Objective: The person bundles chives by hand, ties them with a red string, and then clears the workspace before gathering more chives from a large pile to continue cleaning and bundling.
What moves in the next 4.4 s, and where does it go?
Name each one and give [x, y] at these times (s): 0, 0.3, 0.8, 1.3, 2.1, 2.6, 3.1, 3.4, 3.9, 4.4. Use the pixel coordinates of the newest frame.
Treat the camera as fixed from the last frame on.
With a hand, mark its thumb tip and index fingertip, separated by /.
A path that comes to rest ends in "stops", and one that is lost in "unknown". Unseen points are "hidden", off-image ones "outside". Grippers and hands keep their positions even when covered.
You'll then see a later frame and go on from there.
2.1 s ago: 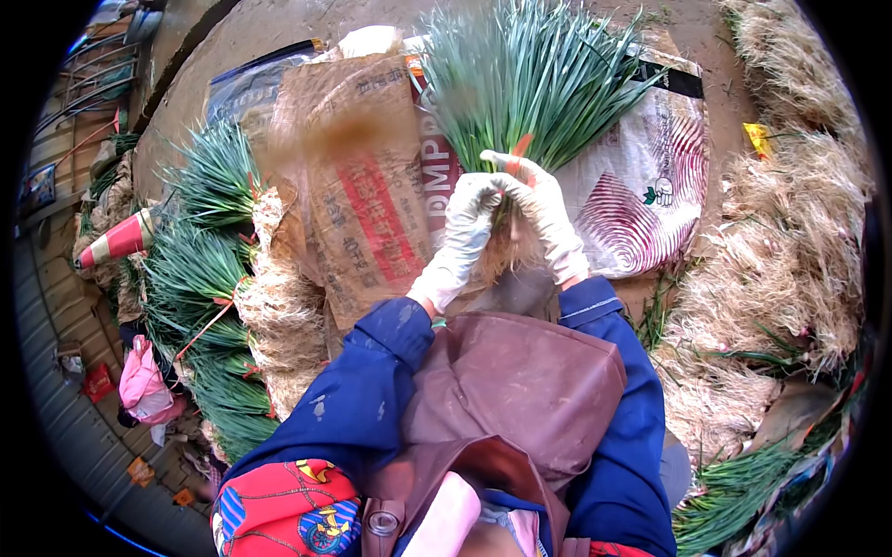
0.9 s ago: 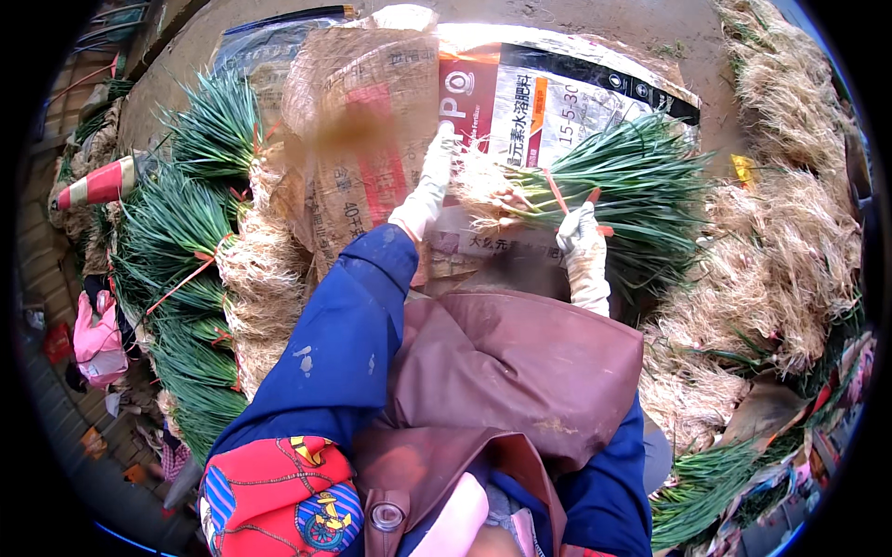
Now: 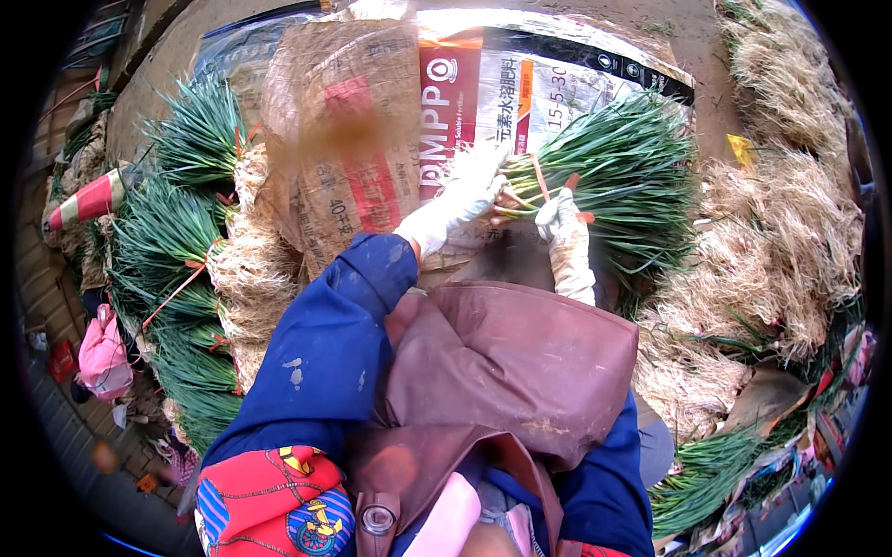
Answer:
bundle of green chives: [588, 174] [590, 175] [582, 176] [582, 177] [585, 174] [590, 173] [601, 173] [603, 175] [612, 183] [604, 180]
left hand: [496, 178]/[507, 146] [518, 160]/[518, 148] [353, 149]/[362, 140] [442, 172]/[453, 166] [506, 219]/[516, 190] [507, 224]/[508, 183] [555, 140]/[553, 131] [467, 109]/[470, 106] [478, 225]/[484, 147] [509, 214]/[509, 185]
right hand: [560, 194]/[550, 208] [565, 193]/[554, 205] [563, 194]/[556, 205] [561, 193]/[563, 209] [567, 191]/[573, 196] [549, 184]/[532, 200] [547, 190]/[527, 211] [542, 189]/[523, 211] [535, 184]/[524, 192] [547, 177]/[528, 184]

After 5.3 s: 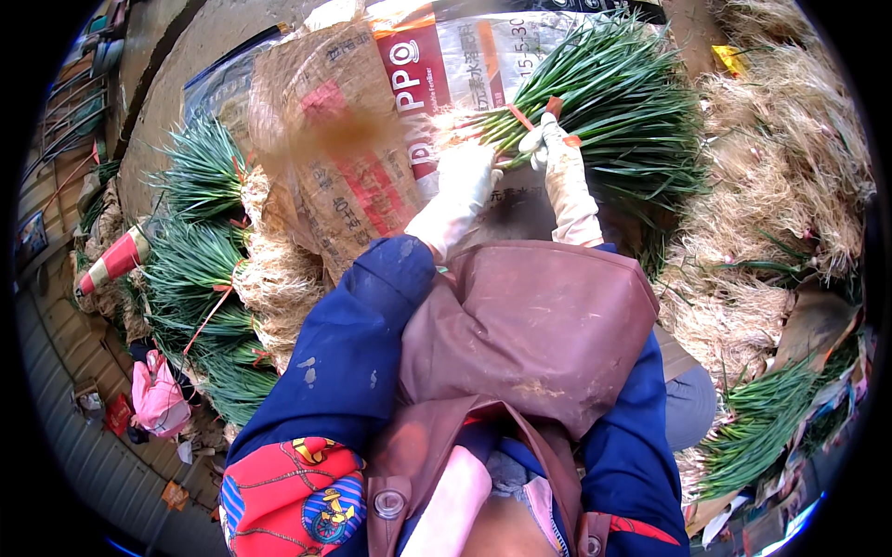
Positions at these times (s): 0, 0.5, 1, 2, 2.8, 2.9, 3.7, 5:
red tying string: [523, 120] [520, 117] [521, 119] [519, 118] [519, 136] [514, 138] [522, 144] [510, 150]
left hand: [498, 175]/[489, 164] [482, 180]/[479, 155] [500, 155]/[497, 154] [463, 135]/[463, 104] [526, 146]/[541, 138] [524, 149]/[538, 140] [509, 118]/[502, 134] [493, 178]/[488, 164]
right hand: [547, 114]/[529, 142] [547, 112]/[531, 138] [541, 114]/[526, 141] [533, 118]/[519, 137] [521, 146]/[518, 145] [519, 148]/[516, 147] [548, 128]/[538, 127] [504, 111]/[494, 75]

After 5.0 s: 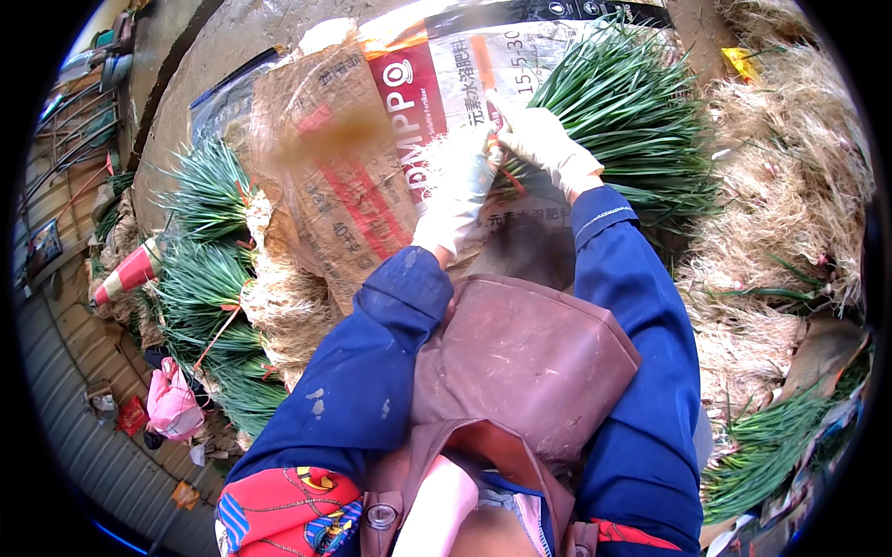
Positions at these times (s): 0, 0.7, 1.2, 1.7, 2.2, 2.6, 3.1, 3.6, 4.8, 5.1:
bundle of green chives: [592, 128] [593, 130] [585, 131] [576, 135] [573, 133] [568, 138] [575, 135] [574, 141] stops
red tying string: [507, 174] [512, 174] [498, 182] [523, 179] [526, 174] [532, 168] [567, 158] [535, 165] [517, 186] [519, 183]
left hand: [488, 205]/[484, 190] [499, 137]/[497, 139] [507, 130]/[527, 134] [509, 173]/[528, 163] [515, 173]/[528, 165] [520, 172]/[529, 166] [522, 173]/[531, 163] [511, 186]/[507, 152] [470, 144]/[464, 127] [471, 173]/[463, 141]
right hand: [501, 131]/[490, 93] [503, 142]/[497, 133] [525, 171]/[513, 180] [573, 148]/[557, 158] [570, 136]/[555, 146] [577, 128]/[568, 119] [524, 172]/[528, 152] [518, 193]/[515, 185] [528, 223]/[514, 222] [526, 224]/[516, 226]

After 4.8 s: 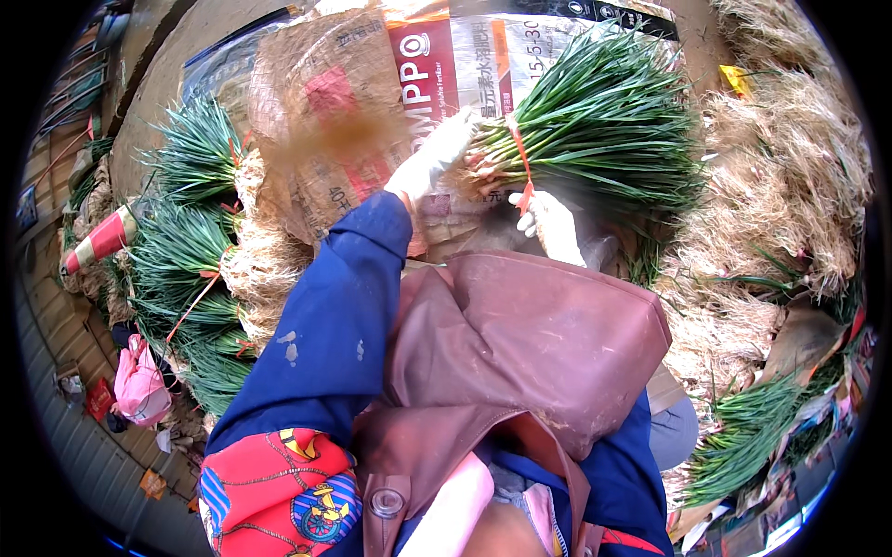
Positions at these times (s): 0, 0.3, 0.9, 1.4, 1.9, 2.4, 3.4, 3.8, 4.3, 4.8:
bundle of green chives: [578, 128] [580, 129] [580, 132] [569, 88] [573, 91] [570, 88] [565, 88] [569, 89] [570, 93] [576, 106]
red tying string: [524, 164] [524, 163] [521, 161] [504, 106] [509, 108] [505, 109] [504, 95] [503, 98] [506, 90] [510, 133]
left hand: [478, 122]/[471, 106] [480, 147]/[478, 116] [524, 174]/[516, 139] [448, 77]/[473, 88] [474, 91]/[461, 70] [482, 111]/[469, 101] [473, 96]/[475, 71] [477, 95]/[470, 88] [512, 124]/[491, 91] [512, 128]/[507, 102]
right hand: [531, 200]/[517, 199] [528, 202]/[517, 204] [528, 194]/[514, 203] [517, 62]/[501, 65] [526, 69]/[511, 72] [519, 72]/[500, 75] [523, 96]/[504, 103] [525, 98]/[507, 105] [514, 107]/[501, 117] [519, 189]/[517, 193]

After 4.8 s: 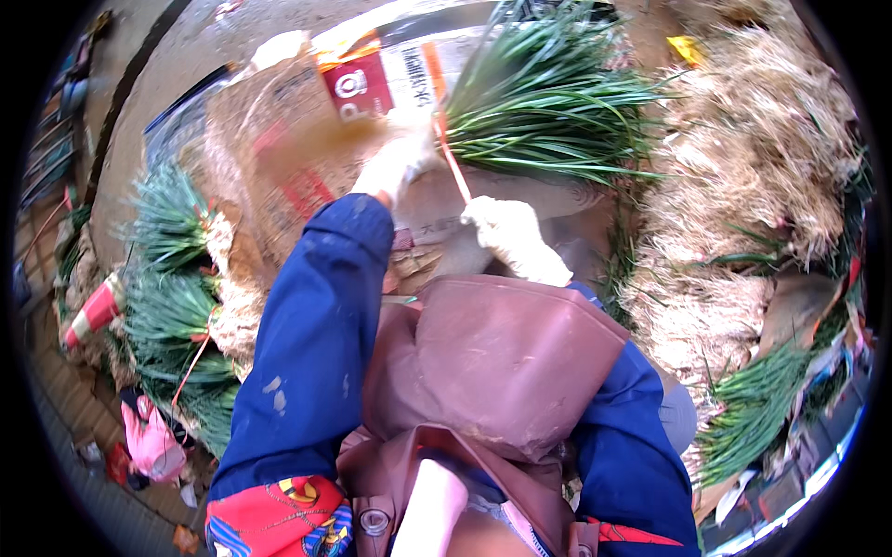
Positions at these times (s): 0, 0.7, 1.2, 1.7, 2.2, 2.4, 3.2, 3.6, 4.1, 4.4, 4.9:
bundle of green chives: [516, 118] [541, 115] [535, 100] [520, 112] [531, 116] [528, 112] [534, 129] [540, 136] [536, 137] [532, 137] [527, 151]
red tying string: [452, 162] [473, 133] [448, 125] [457, 151] [462, 165] [467, 168] [472, 180] [478, 191] [493, 221] [490, 223] [494, 235]
left hand: [454, 155]/[445, 129] [430, 153]/[447, 153] [454, 148]/[446, 121] [451, 144]/[446, 131] [453, 150]/[443, 130] [454, 155]/[443, 133] [458, 166]/[453, 148] [466, 174]/[467, 152] [465, 160]/[462, 163] [462, 160]/[461, 160] [467, 173]/[466, 156]
right hand: [470, 217]/[469, 220] [449, 173]/[449, 176] [468, 92]/[449, 97] [469, 187]/[459, 199] [489, 209]/[474, 217] [513, 193]/[504, 216] [500, 215]/[490, 226] [504, 240]/[497, 249] [617, 143]/[624, 131] [562, 149]/[566, 139] [541, 111]/[541, 109]

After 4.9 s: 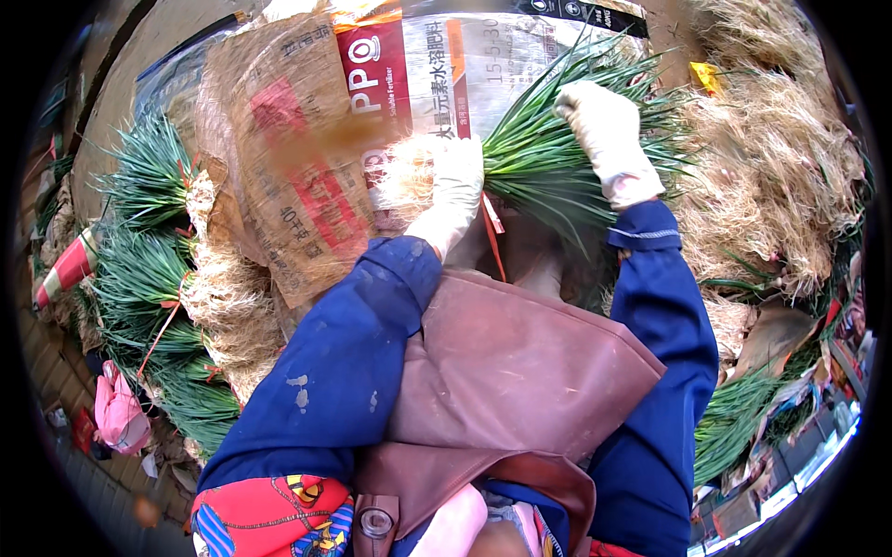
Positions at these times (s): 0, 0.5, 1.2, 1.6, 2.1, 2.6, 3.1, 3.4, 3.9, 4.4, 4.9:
bundle of green chives: [541, 146] [536, 147] [549, 142] [556, 142] [509, 154] [384, 199] [312, 202] [154, 247] [149, 224] [148, 207] [152, 195]
red tying string: [491, 226] [491, 228] [493, 217] [489, 216] [441, 204] [302, 357] [311, 341] [219, 370] [139, 213] [138, 183] [130, 189]
left hand: [472, 159]/[473, 141] [476, 157]/[477, 143] [455, 157]/[456, 139] [451, 164]/[453, 142] [407, 238]/[416, 197] [347, 292]/[337, 254] [318, 282]/[318, 257] [228, 308]/[224, 280] [173, 211]/[187, 211] [181, 205]/[178, 222] [305, 246]/[282, 232]
right hand: [565, 109]/[564, 108] [552, 126]/[554, 126] [617, 178]/[620, 172] [586, 162]/[584, 158] [785, 266]/[786, 258] [486, 259]/[560, 197] [810, 141]/[783, 98] [811, 103]/[788, 61] [689, 83]/[662, 63] [707, 347]/[714, 318] [596, 440]/[600, 430]

